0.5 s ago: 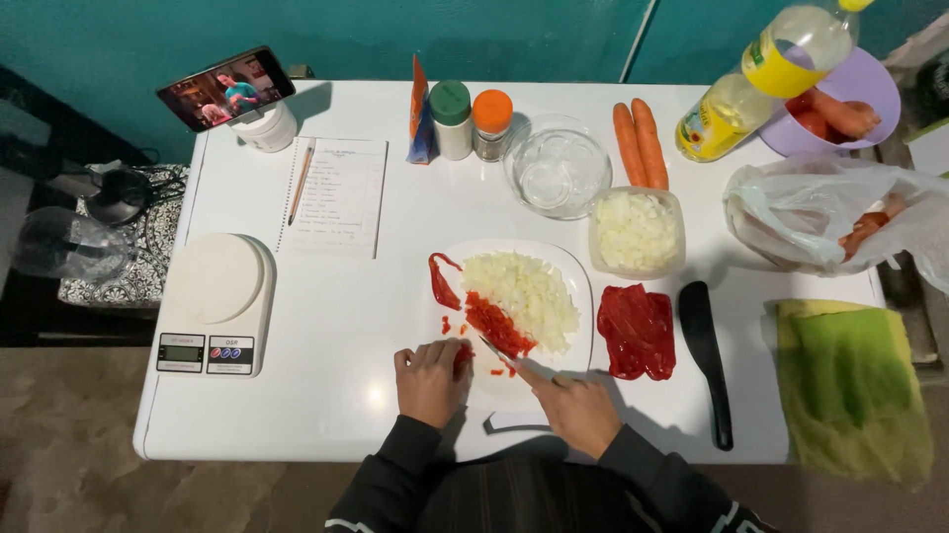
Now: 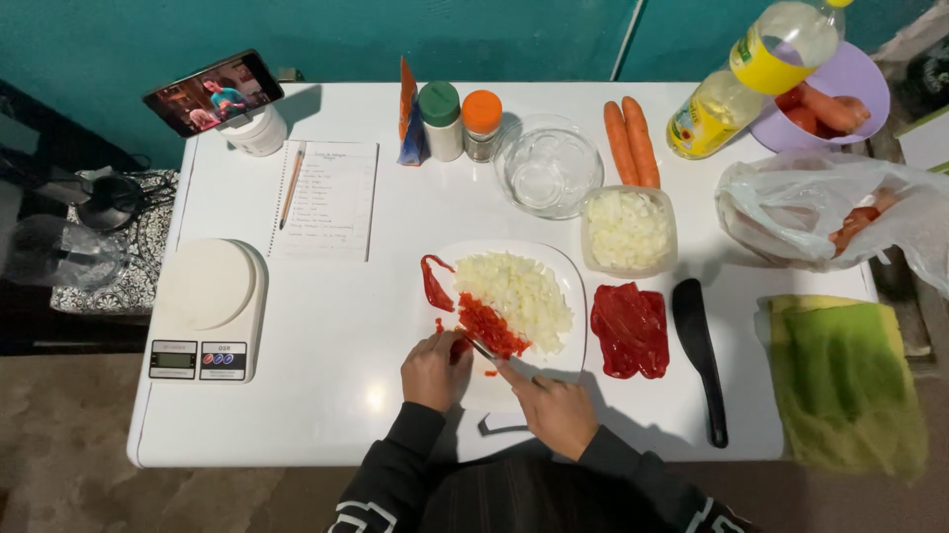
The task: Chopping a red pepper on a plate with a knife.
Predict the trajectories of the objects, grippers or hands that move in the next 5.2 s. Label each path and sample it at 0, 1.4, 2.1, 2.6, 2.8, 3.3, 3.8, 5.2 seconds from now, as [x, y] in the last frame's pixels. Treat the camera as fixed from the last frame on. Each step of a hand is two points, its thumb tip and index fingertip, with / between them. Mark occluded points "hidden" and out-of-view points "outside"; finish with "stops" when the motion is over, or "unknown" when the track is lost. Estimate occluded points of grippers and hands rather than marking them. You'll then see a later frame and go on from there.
small kitchen knife: [491, 357] [484, 352] [491, 362] [492, 358] [488, 353] [501, 360] [472, 347] [501, 357]
right hand: [523, 392]/[505, 356] [518, 393]/[495, 353] [526, 400]/[499, 362] [530, 398]/[503, 362] [521, 393]/[495, 357] [544, 402]/[516, 364] [509, 392]/[482, 351] [534, 392]/[511, 354]

